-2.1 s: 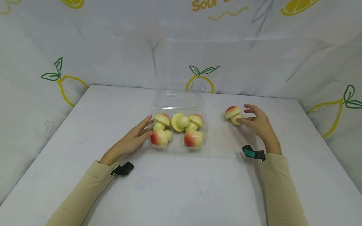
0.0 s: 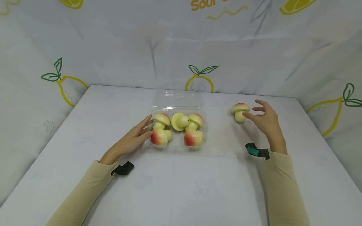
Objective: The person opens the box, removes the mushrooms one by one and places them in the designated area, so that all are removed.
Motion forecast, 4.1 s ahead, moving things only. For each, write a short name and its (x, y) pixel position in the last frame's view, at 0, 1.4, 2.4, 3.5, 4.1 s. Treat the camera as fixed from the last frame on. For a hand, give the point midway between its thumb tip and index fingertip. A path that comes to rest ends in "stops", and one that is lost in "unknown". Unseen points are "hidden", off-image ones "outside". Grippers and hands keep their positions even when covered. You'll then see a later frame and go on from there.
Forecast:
right hand: (254, 105) (235, 105) (211, 114) (186, 121) (183, 123)

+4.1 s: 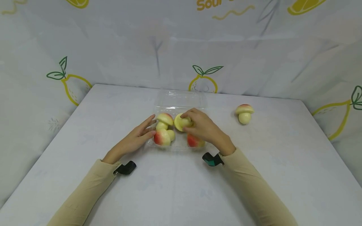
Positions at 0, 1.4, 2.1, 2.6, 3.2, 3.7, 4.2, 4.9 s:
yellow toy mushroom with red-tipped cap: (183, 122) (184, 122) (186, 122) (190, 122) (193, 123) (196, 120) (209, 116) (231, 105)
right hand: (187, 124) (188, 123) (193, 124) (195, 121) (198, 122) (203, 119) (217, 115) (238, 105)

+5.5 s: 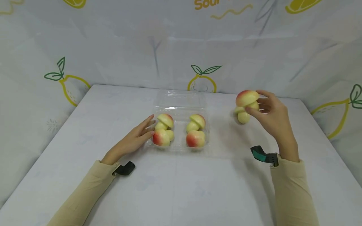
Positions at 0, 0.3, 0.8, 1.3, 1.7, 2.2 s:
yellow toy mushroom with red-tipped cap: (248, 100) (257, 99) (268, 99) (270, 104) (270, 107) (267, 112)
right hand: (256, 100) (265, 98) (277, 98) (280, 102) (280, 106) (277, 111)

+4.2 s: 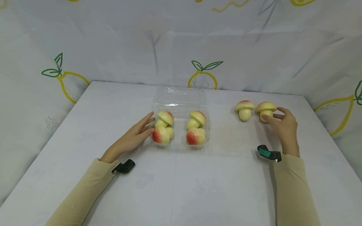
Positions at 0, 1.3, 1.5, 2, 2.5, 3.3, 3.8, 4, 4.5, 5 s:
right hand: (278, 110) (280, 104) (277, 102) (261, 102) (249, 104) (230, 107) (222, 111) (218, 113) (210, 117) (205, 120)

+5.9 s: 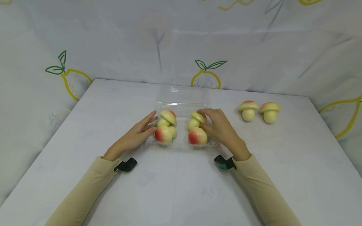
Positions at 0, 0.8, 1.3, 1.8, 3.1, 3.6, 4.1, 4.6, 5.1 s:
yellow toy mushroom with red-tipped cap: (197, 120) (201, 115) (210, 108) (211, 109) (213, 107) (219, 104) (231, 99) (244, 97) (257, 95)
right hand: (204, 119) (209, 112) (217, 106) (215, 108) (216, 105) (225, 102) (236, 98) (249, 95) (264, 94)

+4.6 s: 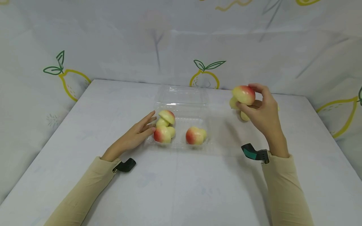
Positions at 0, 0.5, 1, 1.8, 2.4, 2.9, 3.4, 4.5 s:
yellow toy mushroom with red-tipped cap: (242, 97) (255, 95) (272, 94) (296, 97) (301, 103) (299, 109) (295, 116) (291, 118)
right hand: (247, 95) (262, 94) (278, 93) (305, 95) (310, 102) (309, 107) (306, 113) (302, 118)

